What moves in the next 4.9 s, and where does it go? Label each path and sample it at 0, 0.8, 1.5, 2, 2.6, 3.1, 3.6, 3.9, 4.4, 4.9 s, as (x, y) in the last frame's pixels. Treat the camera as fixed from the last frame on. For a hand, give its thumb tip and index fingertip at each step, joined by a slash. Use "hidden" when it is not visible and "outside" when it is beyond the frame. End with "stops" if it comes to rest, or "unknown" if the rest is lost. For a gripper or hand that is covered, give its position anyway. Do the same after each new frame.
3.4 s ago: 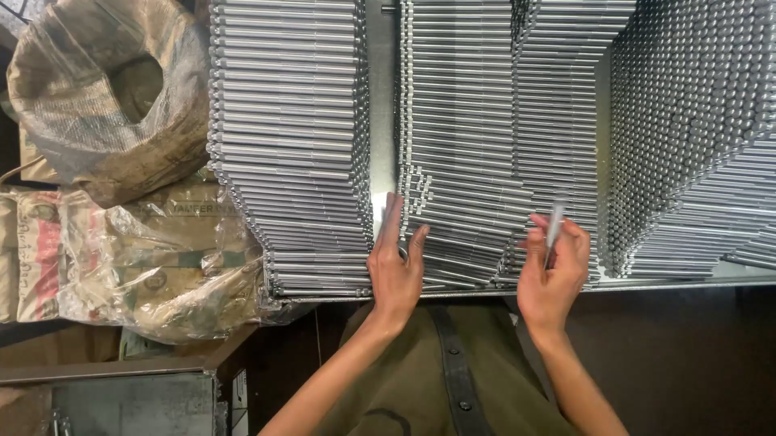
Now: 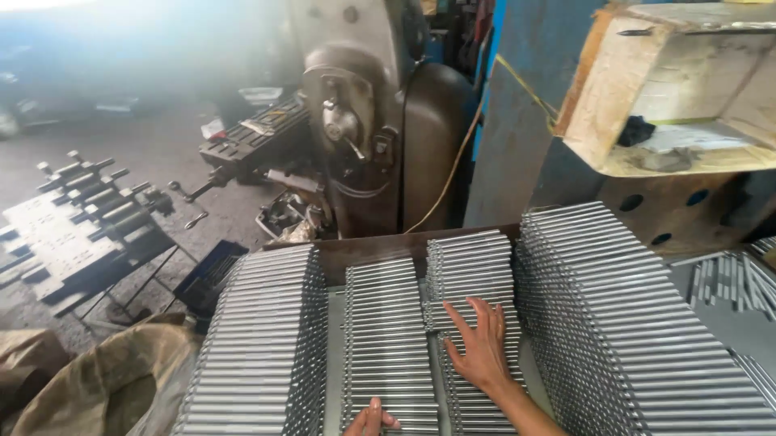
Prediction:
bunch of steel rods: (470, 315) (453, 310) outside outside outside outside outside outside outside outside
right hand: (446, 336)/(453, 301) (451, 329)/(432, 307) (386, 429)/(395, 390) outside outside outside outside outside outside outside

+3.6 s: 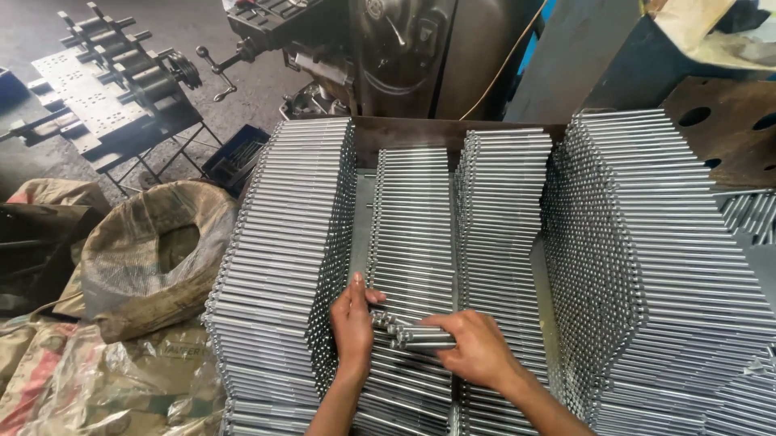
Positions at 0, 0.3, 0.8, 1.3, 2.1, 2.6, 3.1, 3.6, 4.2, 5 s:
bunch of steel rods: (418, 334) (407, 326) (405, 336) (407, 326) (408, 303) (408, 303) (414, 305) (402, 308) (412, 303) (424, 297)
left hand: (356, 277)/(378, 300) (358, 273)/(379, 299) (359, 286)/(374, 313) (367, 277)/(386, 307) (357, 264)/(378, 284) (373, 257)/(382, 287) (369, 268)/(388, 287) (359, 268)/(380, 288) (367, 274)/(386, 298) (390, 276)/(392, 274)
right hand: (445, 341)/(417, 319) (434, 351)/(422, 330) (417, 356)/(411, 341) (402, 344)/(404, 357) (435, 321)/(405, 294) (408, 311)/(409, 312) (427, 319)/(406, 299) (409, 316)/(404, 314) (403, 324)/(389, 307) (413, 318)/(418, 278)

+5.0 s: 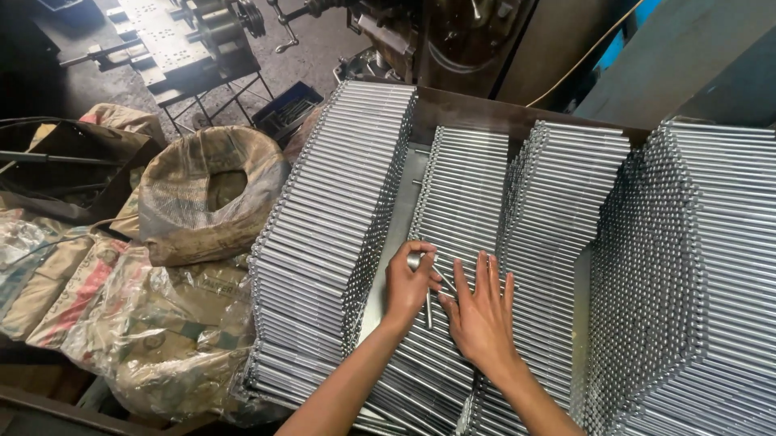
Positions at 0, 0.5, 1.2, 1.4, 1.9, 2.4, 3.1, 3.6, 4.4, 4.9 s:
small round steel ring gauge: (415, 260) (407, 262) (404, 249) (405, 237) (423, 158) (427, 130) (435, 133) (436, 143) (432, 249) (412, 286)
bunch of steel rods: (461, 279) (458, 284) (457, 253) (460, 232) (473, 159) (473, 135) stops
bunch of steel rods: hidden hidden hidden hidden hidden hidden hidden hidden (550, 201) (580, 189)
left hand: (432, 251)/(434, 250) (425, 252)/(428, 247) (419, 250)/(415, 215) (422, 236)/(412, 208) (437, 162)/(427, 139) (441, 136)/(431, 116) (449, 139)/(436, 121) (447, 144)/(436, 127) (441, 239)/(440, 228) (412, 261)/(429, 284)
right hand: (446, 297)/(458, 259) (431, 308)/(437, 268) (447, 279)/(444, 245) (454, 255)/(447, 225) (473, 176)/(467, 151) (476, 149)/(492, 126) (483, 151)/(516, 115) (485, 151)/(506, 126) (519, 207)/(553, 187) (562, 181)/(573, 180)

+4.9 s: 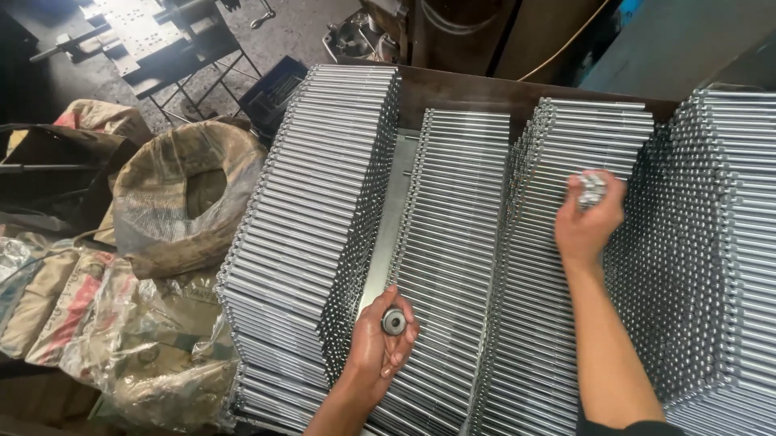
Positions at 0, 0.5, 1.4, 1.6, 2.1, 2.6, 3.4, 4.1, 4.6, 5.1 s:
small round steel ring gauge: (394, 321) (400, 340) hidden hidden hidden hidden hidden hidden (389, 332) (386, 330)
bunch of steel rods: (590, 190) (568, 340) (443, 319) (441, 313) (437, 331) (446, 328) (441, 327) (419, 350) (458, 374) (451, 319)
left hand: (394, 290)/(413, 319) (407, 305)/(417, 334) (396, 257)/(404, 292) (376, 256)/(397, 282) (390, 274)/(405, 309) (383, 277)/(410, 313) (352, 282)/(387, 311) (368, 282)/(396, 307) (390, 286)/(402, 328) (354, 304)/(390, 324)
right hand: (569, 181)/(583, 179) (532, 324)/(542, 312) (428, 347)/(437, 359) (465, 336)/(449, 307) (452, 366)/(449, 334) (447, 362)/(450, 345) (472, 350)/(453, 310) (431, 373)/(437, 351) (441, 395)/(460, 420) (464, 337)/(458, 319)

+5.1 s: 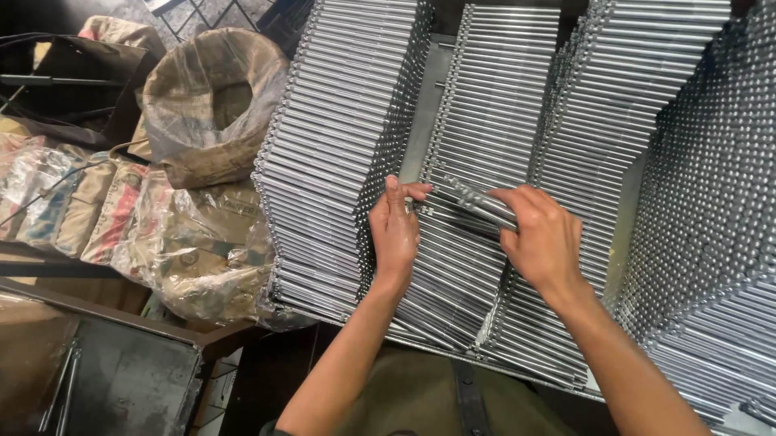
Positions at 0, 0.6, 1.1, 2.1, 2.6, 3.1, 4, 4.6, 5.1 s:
bunch of steel rods: (483, 206) (481, 238) (466, 244) (462, 243) (464, 241) (454, 237) (458, 236) (462, 206) (467, 215)
left hand: (388, 178)/(423, 202) (410, 171)/(425, 208) (406, 180)/(425, 207) (423, 197)/(431, 233) (423, 181)/(428, 221) (413, 172)/(430, 212) (420, 172)/(428, 211) (400, 163)/(423, 190) (416, 159)/(428, 200)
right hand: (494, 224)/(490, 204) (466, 263)/(474, 288) (497, 265)/(481, 236) (452, 270)/(455, 263) (464, 261)/(448, 251) (468, 254)/(453, 238) (454, 248)/(445, 251) (474, 232)/(459, 210) (458, 233)/(446, 212)

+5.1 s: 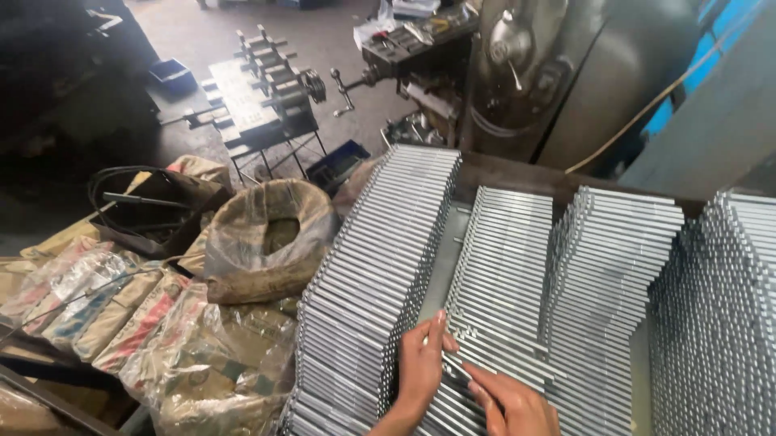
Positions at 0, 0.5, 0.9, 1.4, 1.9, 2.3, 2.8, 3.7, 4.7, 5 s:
small round steel ring gauge: hidden (440, 329) (463, 272) (475, 224) (471, 225) (471, 228) (476, 232) (470, 334) (462, 363) (467, 351)
bunch of steel rods: (485, 367) (499, 314) (509, 276) (517, 230) (515, 230) (511, 231) stops
bunch of steel rods: hidden hidden hidden hidden hidden hidden hidden (587, 274) (610, 369) (526, 378)
left hand: (445, 313)/(453, 350) (458, 317)/(462, 307) (479, 273)/(463, 242) (488, 229)/(477, 205) (487, 230)/(476, 206) (487, 231)/(476, 208) (487, 233)/(476, 209) (475, 323)/(483, 320) (459, 332)/(473, 357) (470, 308)/(481, 341)

